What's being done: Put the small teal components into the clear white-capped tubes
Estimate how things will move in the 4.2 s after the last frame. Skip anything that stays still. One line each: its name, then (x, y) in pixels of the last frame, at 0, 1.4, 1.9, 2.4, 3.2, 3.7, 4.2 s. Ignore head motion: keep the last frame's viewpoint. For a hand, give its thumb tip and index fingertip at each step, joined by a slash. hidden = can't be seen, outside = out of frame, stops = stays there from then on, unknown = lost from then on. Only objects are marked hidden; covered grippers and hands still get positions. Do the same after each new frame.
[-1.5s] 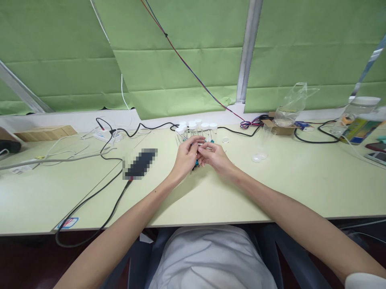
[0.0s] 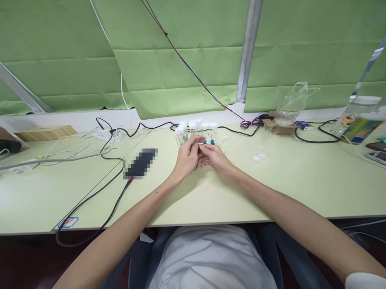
right hand: (195, 144)/(198, 152) (197, 145)/(198, 149) (198, 146)/(199, 147) (197, 145)/(199, 150) (198, 144)/(199, 151) (200, 144)/(200, 155) (201, 141)/(205, 156)

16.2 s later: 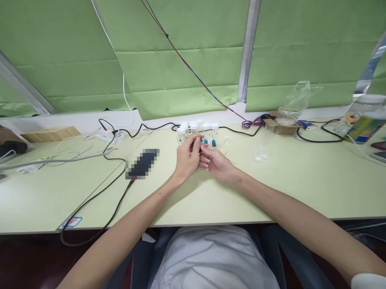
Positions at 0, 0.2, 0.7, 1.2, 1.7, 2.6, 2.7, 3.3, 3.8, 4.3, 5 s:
right hand: (197, 144)/(202, 151) (199, 140)/(203, 153) (202, 138)/(206, 153) (202, 137)/(207, 152) (202, 139)/(206, 151) (200, 140)/(205, 152) (199, 140)/(205, 153) (198, 143)/(203, 155) (198, 143)/(201, 155) (197, 143)/(201, 156) (201, 138)/(203, 154)

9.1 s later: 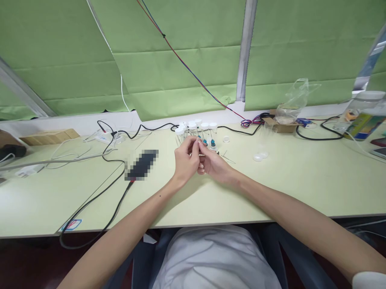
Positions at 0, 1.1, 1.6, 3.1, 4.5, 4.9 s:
right hand: (198, 141)/(196, 155) (198, 140)/(198, 160) (199, 140)/(197, 162) (199, 139)/(200, 156) stops

